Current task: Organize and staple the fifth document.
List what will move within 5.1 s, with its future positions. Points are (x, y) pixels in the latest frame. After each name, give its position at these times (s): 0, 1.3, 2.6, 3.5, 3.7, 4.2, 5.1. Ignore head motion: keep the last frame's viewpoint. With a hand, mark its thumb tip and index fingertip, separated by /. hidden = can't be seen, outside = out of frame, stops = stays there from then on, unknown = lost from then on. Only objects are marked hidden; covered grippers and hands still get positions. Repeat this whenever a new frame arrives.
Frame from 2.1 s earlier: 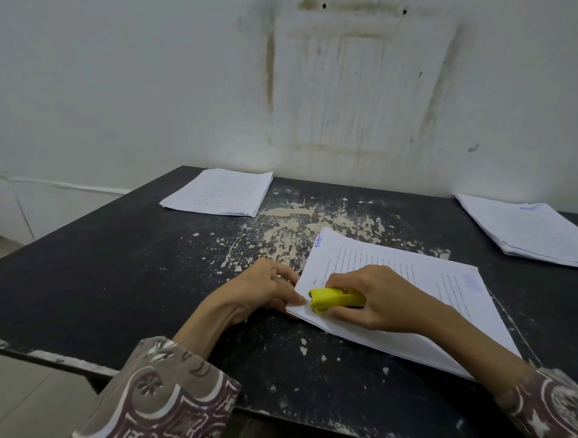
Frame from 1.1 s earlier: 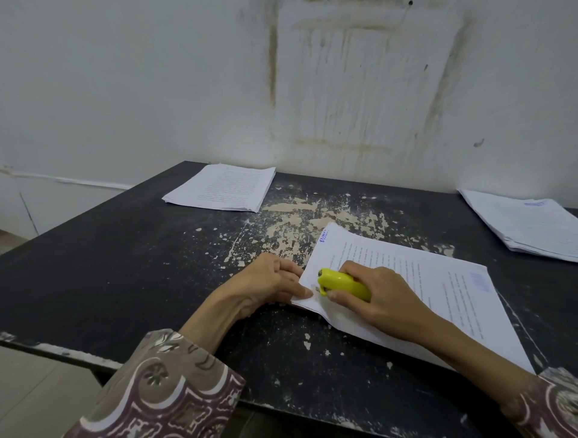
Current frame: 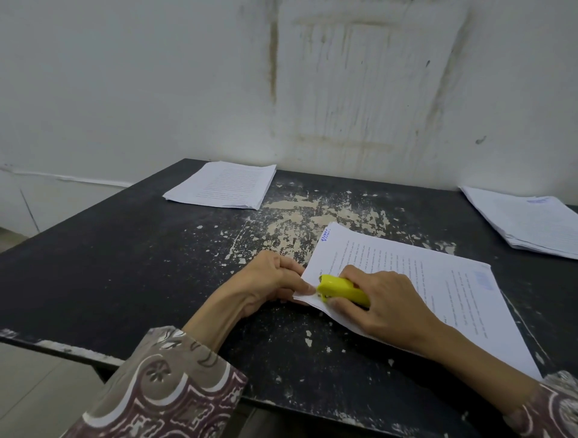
yellow stapler: (344, 291) (370, 263) (395, 284) (395, 284) (395, 284) (395, 284) (395, 278)
printed document with blue handwriting: (409, 294) (408, 294) (433, 304) (436, 301) (411, 300) (412, 302) (414, 311)
left hand: (312, 295)/(314, 283) (316, 296)/(318, 283) (373, 343)/(356, 329) (359, 344)/(355, 320) (339, 324)/(341, 306) (302, 287)/(308, 281) (310, 289)/(308, 275)
right hand: (332, 299)/(342, 289) (365, 263)/(359, 246) (367, 343)/(378, 358) (375, 341)/(381, 353) (422, 312)/(427, 320) outside/(571, 304) (396, 274)/(397, 259)

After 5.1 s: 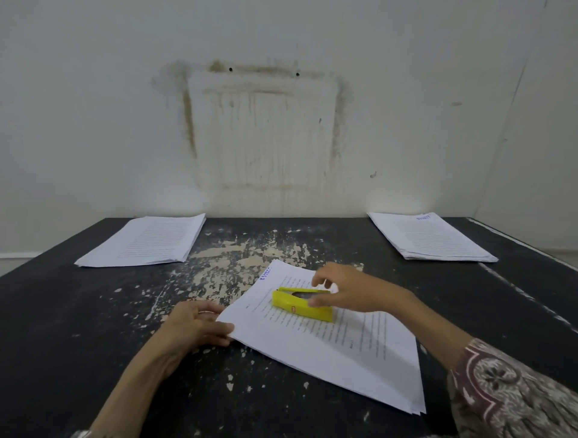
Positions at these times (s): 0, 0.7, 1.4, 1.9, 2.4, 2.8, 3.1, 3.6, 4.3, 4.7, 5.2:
yellow stapler: (303, 304) (289, 296) (344, 258) (344, 236) (358, 229) (337, 206) (258, 218) (251, 220) (251, 204) (259, 219) (260, 219)
printed document with blue handwriting: (327, 331) (338, 325) (309, 307) (304, 289) (314, 276) (327, 283) (313, 284) (309, 281) (304, 280) (307, 285) (310, 284)
left hand: (234, 331)/(232, 318) (260, 295)/(260, 284) (233, 255)/(232, 234) (219, 233)/(213, 221) (253, 223)/(256, 228) (272, 241)/(277, 248) (271, 250)/(274, 261) (260, 244)/(267, 265) (259, 248)/(265, 259) (261, 248)/(268, 262) (269, 246)/(273, 245)
right hand: (307, 301)/(311, 286) (295, 304)/(298, 288) (331, 268)/(344, 263) (331, 249)/(343, 248) (344, 238)/(354, 238) (334, 222)/(342, 222) (268, 234)/(260, 230) (257, 241)/(258, 238) (252, 223)/(254, 218) (256, 233)/(254, 227) (258, 234)/(256, 224)

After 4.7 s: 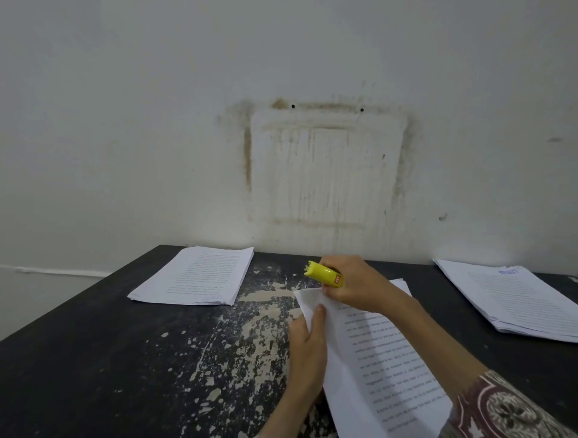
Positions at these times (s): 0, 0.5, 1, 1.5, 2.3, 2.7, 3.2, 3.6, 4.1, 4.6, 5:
yellow stapler: (326, 275) (327, 274) (319, 275) (337, 255) (312, 268) (312, 265) (328, 262) (427, 269) (467, 330) (490, 346) (490, 346)
printed document with blue handwriting: (379, 361) (384, 362) (379, 364) (376, 368) (387, 370) (389, 370) (385, 369) (387, 376) (380, 371) (372, 342) (406, 309)
left hand: (323, 306)/(328, 322) (334, 306)/(337, 304) (327, 308)/(331, 305) (322, 306)/(330, 303) (322, 305)/(331, 331) (323, 307)/(332, 331) (324, 305)/(338, 319) (317, 304)/(329, 311) (312, 302)/(326, 307) (295, 285)/(309, 289) (361, 296)/(374, 292)
right hand: (318, 287)/(315, 278) (320, 288)/(317, 275) (316, 290)/(317, 284) (320, 231)/(332, 253) (288, 249)/(305, 273) (292, 249)/(309, 275) (314, 235)/(323, 261) (418, 262)/(423, 279) (454, 319)/(474, 327) (432, 313)/(422, 319) (484, 293)/(473, 297)

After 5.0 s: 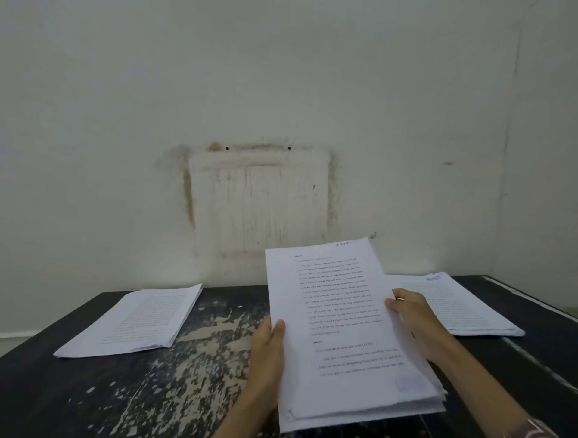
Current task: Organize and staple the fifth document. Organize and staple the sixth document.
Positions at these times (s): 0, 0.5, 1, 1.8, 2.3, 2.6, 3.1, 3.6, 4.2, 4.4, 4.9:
printed document with blue handwriting: (341, 325) (418, 300) (438, 301) (436, 301) (351, 274) stops
printed document with creased corner: (137, 321) (137, 321) (137, 321) (137, 321) (137, 321) (137, 321) (137, 321) (137, 321) (137, 321) (160, 326) (158, 326)
left hand: (281, 320)/(294, 314) (364, 284)/(373, 287) (397, 310)/(396, 307) (396, 302)/(393, 306) (308, 296)/(308, 303) (216, 313)/(213, 323) (86, 346)/(88, 354) (79, 340)/(59, 343) (82, 346)/(76, 340) (85, 345)/(79, 343) (89, 342)/(87, 338)
right hand: (388, 302)/(379, 307) (486, 319)/(468, 314) (497, 304)/(494, 299) (477, 294)/(476, 295) (386, 274)/(392, 277) (303, 290)/(309, 295) (187, 324)/(185, 325) (167, 335)/(165, 337) stops

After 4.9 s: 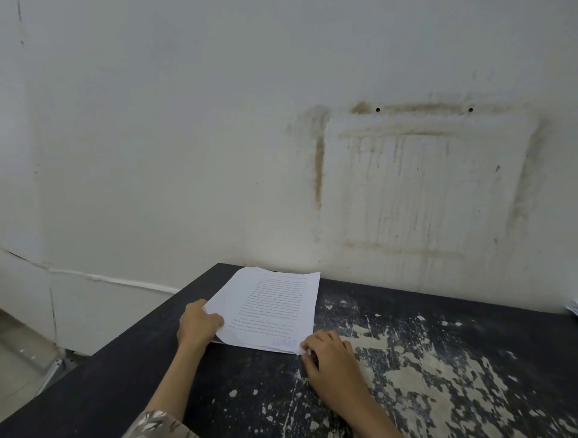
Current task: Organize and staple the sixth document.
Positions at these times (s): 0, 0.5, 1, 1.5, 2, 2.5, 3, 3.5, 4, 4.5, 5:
printed document with creased corner: (266, 308) (267, 303) (307, 296) (415, 313) (492, 314) (490, 324) (496, 321) (482, 370) (483, 410) outside outside
left hand: (216, 322)/(215, 317) (219, 310)/(224, 296) (254, 321)/(250, 304) (349, 338)/(350, 331) (413, 338)/(418, 338) (430, 355)/(446, 352) (418, 350)/(434, 378) (405, 336)/(420, 348) (387, 342)/(396, 334) (417, 355)/(420, 339) (434, 353)/(444, 341)
right hand: (302, 339)/(296, 335) (303, 338)/(297, 334) (357, 325)/(349, 317) (503, 341)/(496, 325) outside outside outside outside outside (473, 327)/(448, 291) (424, 320)/(405, 317)

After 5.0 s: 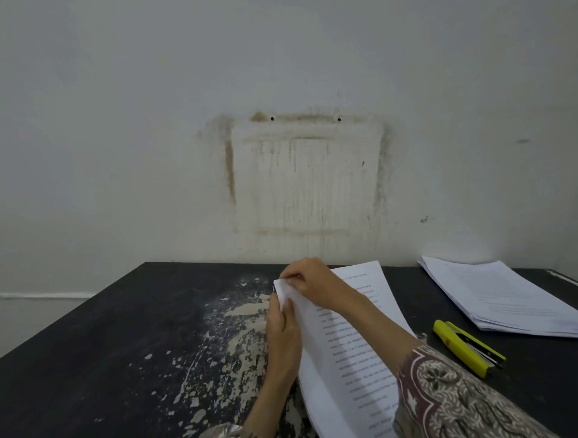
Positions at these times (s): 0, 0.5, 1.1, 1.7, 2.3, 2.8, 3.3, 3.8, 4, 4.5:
yellow stapler: (468, 348) (468, 348) (468, 348) (468, 348) (460, 345) (414, 302) (343, 265) (317, 272) stops
printed document with creased corner: (350, 352) (348, 354) (355, 356) (381, 380) (381, 387) (383, 386) (367, 379) (370, 376) stops
left hand: (289, 295)/(298, 287) (285, 294)/(298, 298) (313, 305)/(318, 311) (323, 322)/(337, 330) (323, 326)/(334, 329) (322, 324)/(331, 322) (319, 313)/(334, 322) (323, 313)/(339, 322) (324, 313)/(340, 316) (324, 314)/(339, 323)
right hand: (288, 276)/(279, 277) (294, 275)/(287, 284) (304, 272)/(297, 278) (367, 286)/(362, 288) (433, 342)/(458, 342) (411, 284)/(406, 291) (334, 252)/(337, 256) (303, 256)/(310, 272) stops

